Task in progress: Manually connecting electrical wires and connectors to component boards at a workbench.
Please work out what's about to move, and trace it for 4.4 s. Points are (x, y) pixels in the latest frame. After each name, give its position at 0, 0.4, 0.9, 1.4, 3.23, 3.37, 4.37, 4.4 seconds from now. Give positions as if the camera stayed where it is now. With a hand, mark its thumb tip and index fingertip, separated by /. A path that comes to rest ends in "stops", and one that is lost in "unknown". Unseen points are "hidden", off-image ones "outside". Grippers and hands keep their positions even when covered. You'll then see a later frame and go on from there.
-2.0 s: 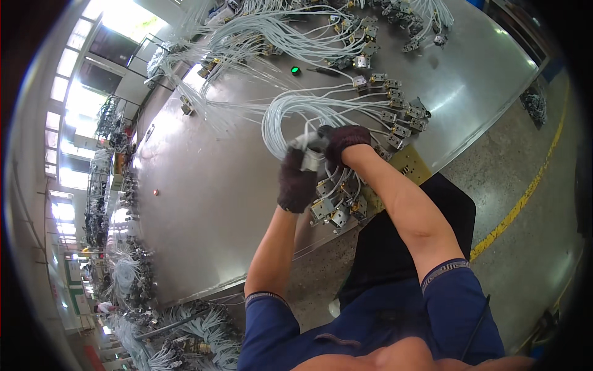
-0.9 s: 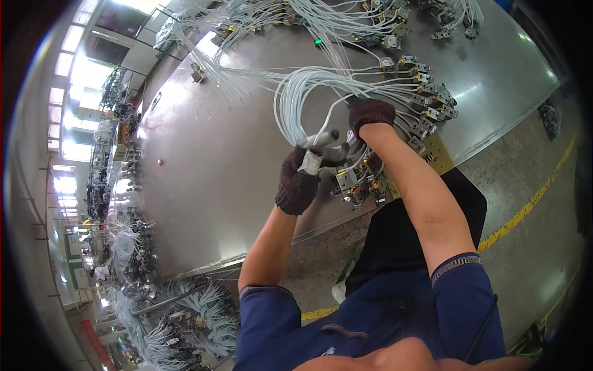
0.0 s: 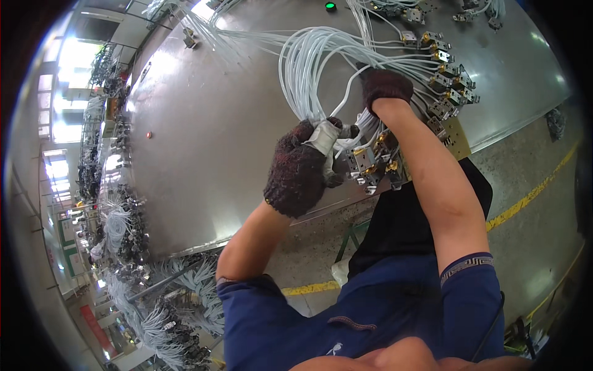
coiled bundle of white wired thermostats: (341, 51) (340, 49) (367, 40) (367, 40) (361, 39) (361, 39) (371, 33) (371, 33)
metal thermostat with white lead: (332, 139) (325, 115) (330, 115) (339, 130) (345, 132) (345, 139) (318, 177) (319, 177)
left hand: (322, 115)/(342, 128) (313, 102)/(333, 102) (315, 104)/(334, 92) (330, 110)/(339, 114) (326, 116)/(337, 124) (332, 123)/(341, 127) (299, 186)/(329, 149) (305, 185)/(335, 150)
right hand: (371, 82)/(371, 82) (363, 77)/(362, 71) (341, 136)/(339, 108) (346, 125)/(342, 106) (353, 98)/(350, 91) (350, 97)/(348, 93) (363, 83)/(359, 77) (362, 82)/(358, 76)

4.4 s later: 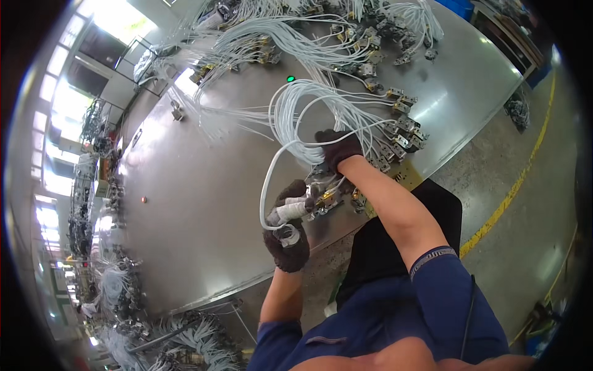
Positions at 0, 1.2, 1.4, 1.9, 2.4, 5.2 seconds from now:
metal thermostat with white lead: (287, 223) (216, 191) (224, 185) (245, 195) (256, 193) hidden
left hand: (277, 229)/(297, 203) (211, 189)/(200, 192) (217, 191)/(214, 190) (243, 196)/(235, 200) (254, 195)/(249, 193) (365, 179)/(368, 155)
right hand: (323, 143)/(320, 138) (318, 147)/(316, 141) (317, 160)/(312, 152) (418, 124)/(418, 115) (402, 125)/(408, 114) (518, 309)/(521, 309)

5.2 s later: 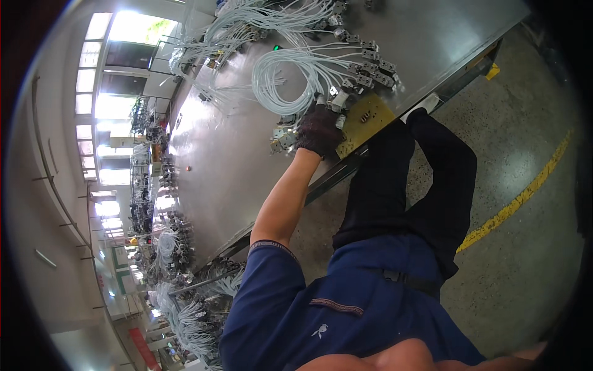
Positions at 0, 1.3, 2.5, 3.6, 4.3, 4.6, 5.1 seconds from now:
metal thermostat with white lead: hidden (516, 72) (508, 54) (433, 8) stops
left hand: (342, 123)/(341, 99) (327, 146)/(320, 129) (324, 149)/(319, 136) (313, 150)/(311, 132) (311, 152)/(309, 137) (326, 132)/(318, 112) (323, 129)/(325, 117)
right hand: (543, 307)/(546, 308) (519, 54)/(515, 70) (514, 42)/(508, 46) (339, 148)/(338, 136) (364, 107)/(365, 100) (374, 113)/(376, 104) (426, 153)/(429, 145)

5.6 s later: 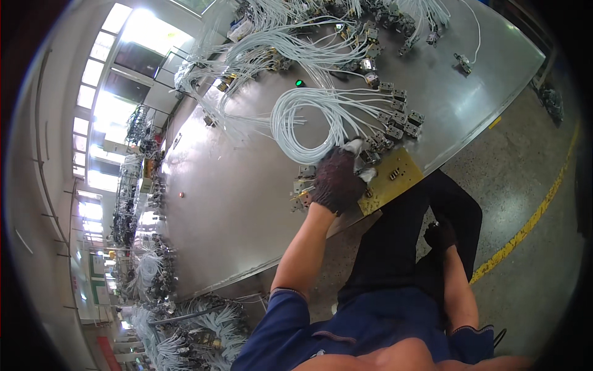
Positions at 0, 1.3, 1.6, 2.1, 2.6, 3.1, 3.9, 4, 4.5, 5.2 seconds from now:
metal thermostat with white lead: (361, 160) (350, 178) (353, 184) (350, 185) (350, 183) (356, 185) (353, 188) (348, 181) (384, 143) (384, 163)
left hand: (372, 170)/(359, 143) (358, 192)/(352, 172) (356, 199)/(355, 174) (347, 194)/(351, 175) (341, 187)/(346, 173) (354, 188)/(356, 175) (354, 197)/(358, 178) (355, 184)/(357, 166) (393, 148)/(377, 129) (358, 198)/(351, 181)

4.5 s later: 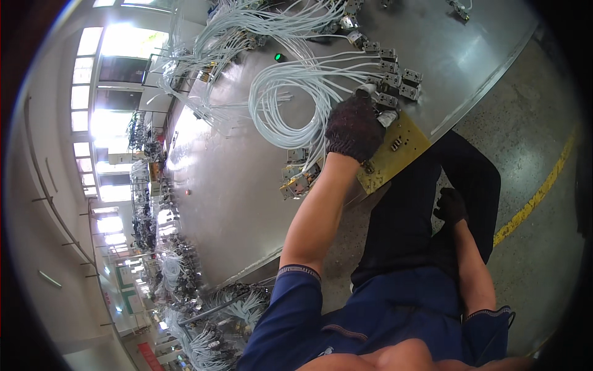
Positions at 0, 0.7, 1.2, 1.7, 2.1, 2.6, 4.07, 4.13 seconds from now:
metal thermostat with white lead: (380, 109) (382, 135) stops
metal thermostat with white lead: hidden (357, 170) (358, 159) (360, 163) (363, 163) (362, 166) (369, 168) (370, 169)
left hand: (391, 114)/(369, 94) (358, 176)/(349, 156) (351, 181)/(353, 167) (353, 174)/(357, 153) (355, 172)/(356, 156) (367, 171)/(359, 150) (362, 168)/(361, 150) (362, 167)/(361, 150)

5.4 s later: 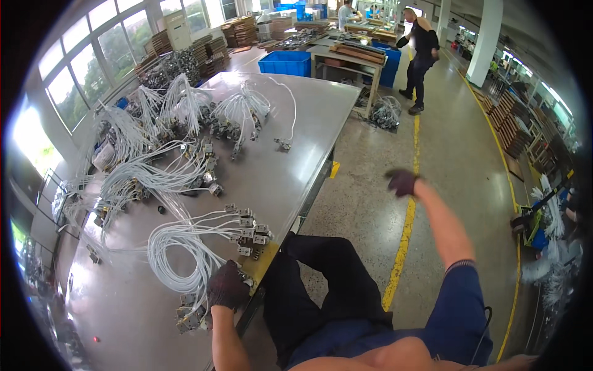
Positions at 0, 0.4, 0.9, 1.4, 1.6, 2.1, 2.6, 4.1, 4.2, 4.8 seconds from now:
left hand: (242, 281)/(234, 269) (241, 281)/(234, 273) (243, 281)/(234, 271) (244, 281)/(235, 270) (240, 284)/(231, 274) (242, 284)/(231, 269) (237, 287)/(225, 268) (334, 272)/(334, 266) (333, 269)/(332, 263) (332, 253)/(329, 248)
right hand: (393, 188)/(388, 176) (312, 283)/(308, 280) (360, 214)/(356, 215) (322, 268)/(319, 263) (317, 272)/(314, 266) (310, 282)/(306, 275) (314, 275)/(308, 271) (300, 183)/(301, 163) (293, 176)/(295, 156) (283, 151)/(291, 138)

